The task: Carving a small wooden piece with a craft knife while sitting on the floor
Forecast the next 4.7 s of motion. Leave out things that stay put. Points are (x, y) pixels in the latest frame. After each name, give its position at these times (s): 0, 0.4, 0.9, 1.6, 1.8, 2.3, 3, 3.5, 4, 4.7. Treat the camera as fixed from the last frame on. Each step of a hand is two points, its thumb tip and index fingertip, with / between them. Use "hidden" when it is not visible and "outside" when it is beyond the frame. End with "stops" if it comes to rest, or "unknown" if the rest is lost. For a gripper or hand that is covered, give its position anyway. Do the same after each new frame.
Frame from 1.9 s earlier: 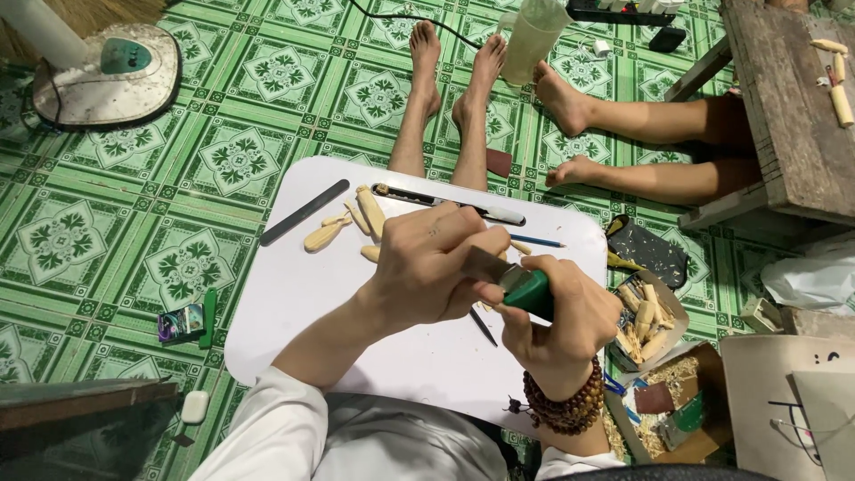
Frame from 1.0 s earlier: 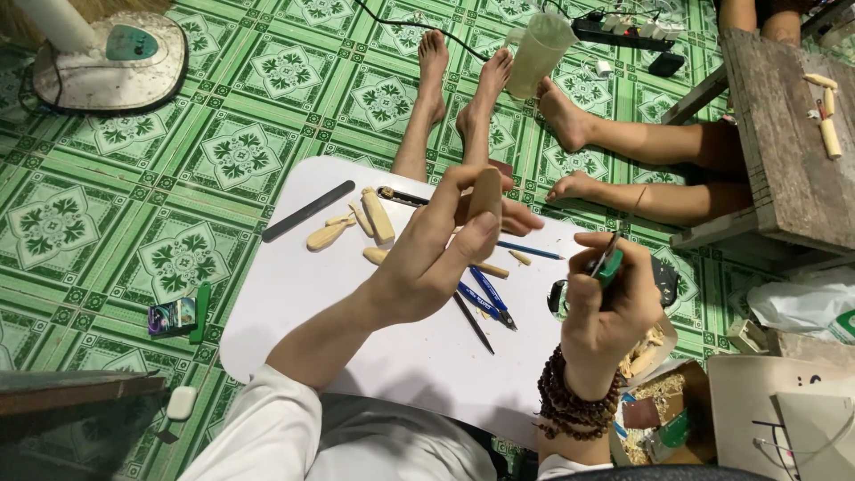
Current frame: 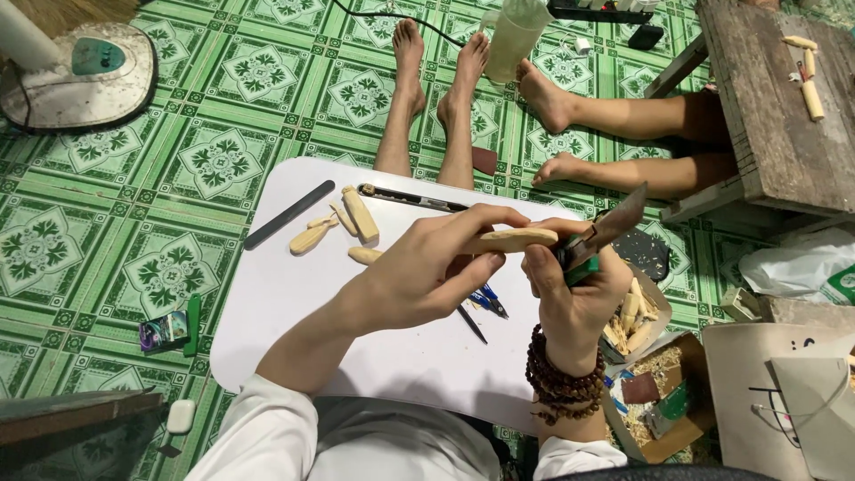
green-handled craft knife: (585, 249) (543, 242) (492, 249) (506, 246) (515, 239) (515, 239) (498, 244) (544, 245) (540, 240) (524, 247)
oblong light wooden piece: (510, 240) (477, 209) (477, 200) (492, 213) (495, 198) (493, 191) (504, 209) (479, 197) (478, 198) (493, 199)
left hand: (497, 258)/(520, 226) (474, 237)/(490, 194) (480, 259)/(488, 164) (491, 244)/(500, 188) (499, 248)/(508, 175) (494, 254)/(494, 151) (493, 248)/(516, 197) (482, 232)/(500, 165) (470, 221)/(500, 179) (488, 249)/(498, 156)
right hand: (537, 245)/(538, 231) (529, 264)/(538, 225) (486, 268)/(500, 219) (492, 263)/(518, 218) (507, 259)/(535, 207) (504, 261)/(522, 211) (489, 268)/(525, 216) (546, 268)/(528, 212) (530, 265)/(536, 222) (512, 257)/(523, 220)

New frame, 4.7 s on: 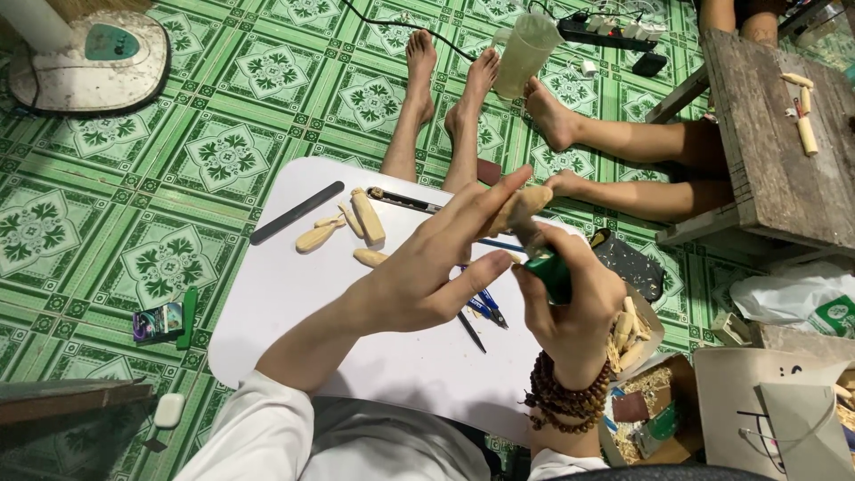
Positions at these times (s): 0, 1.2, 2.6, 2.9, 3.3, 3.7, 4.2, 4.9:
green-handled craft knife: (540, 257) (550, 249) (523, 257) (553, 261) (543, 258) (521, 262) stops
oblong light wooden piece: (517, 208) (498, 207) (513, 218) (498, 230) (497, 234) (504, 215) (510, 218) (518, 217)
left hand: (509, 256)/(524, 167) (499, 232)/(510, 179) (513, 253)/(525, 196) (522, 259)/(507, 213) (496, 249)/(518, 197) (494, 263)/(514, 177) (500, 257)/(518, 187) (509, 260)/(524, 190)
right hand: (528, 266)/(540, 230) (527, 261)/(541, 223) (508, 278)/(540, 233) (535, 280)/(571, 239) (529, 277)/(554, 233) (514, 276)/(534, 238) stops

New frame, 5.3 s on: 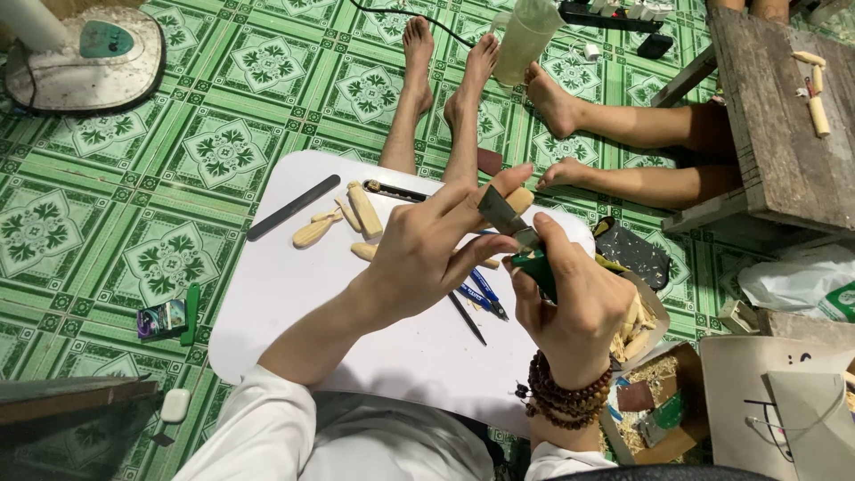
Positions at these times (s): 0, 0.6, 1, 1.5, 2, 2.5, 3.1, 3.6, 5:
green-handled craft knife: (528, 243) (514, 252) (518, 242) (515, 245) (547, 252) (518, 264) (515, 262) (519, 261) (513, 254)
oblong light wooden piece: (512, 204) (502, 210) (502, 201) (506, 197) (501, 228) (498, 223) (502, 229) (493, 216) (497, 220)
left hand: (513, 246)/(520, 174) (504, 259)/(515, 202) (508, 244)/(515, 183) (509, 258)/(506, 181) (518, 254)/(521, 190) (502, 279)/(518, 197) (514, 278)/(503, 209) (515, 279)/(498, 203) (513, 272)/(492, 212)
right hand: (518, 263)/(542, 220) (507, 271)/(524, 226) (508, 263)/(532, 216) (505, 263)/(526, 220) (534, 268)/(567, 223) (515, 280)/(526, 237) (507, 281)/(528, 233) (511, 282)/(531, 236) (503, 271)/(524, 226)

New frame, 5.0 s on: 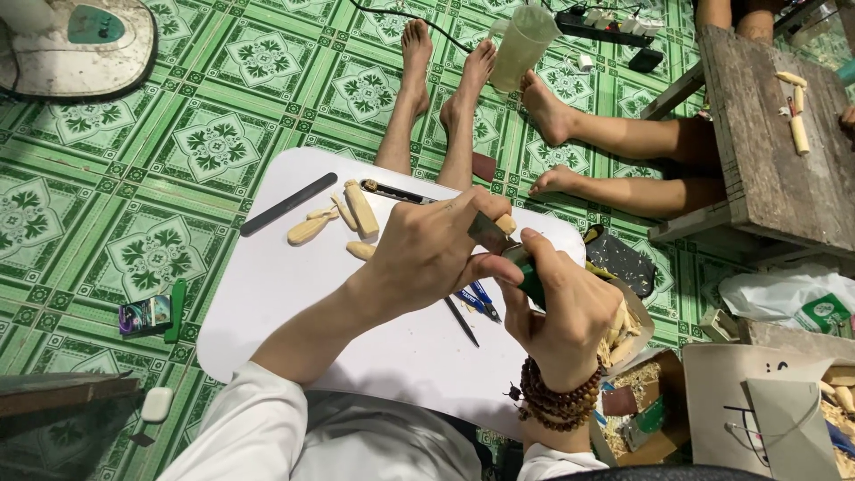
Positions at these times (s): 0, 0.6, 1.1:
left hand: (518, 276)/(498, 216) (518, 276)/(525, 180) (518, 265)/(504, 214)

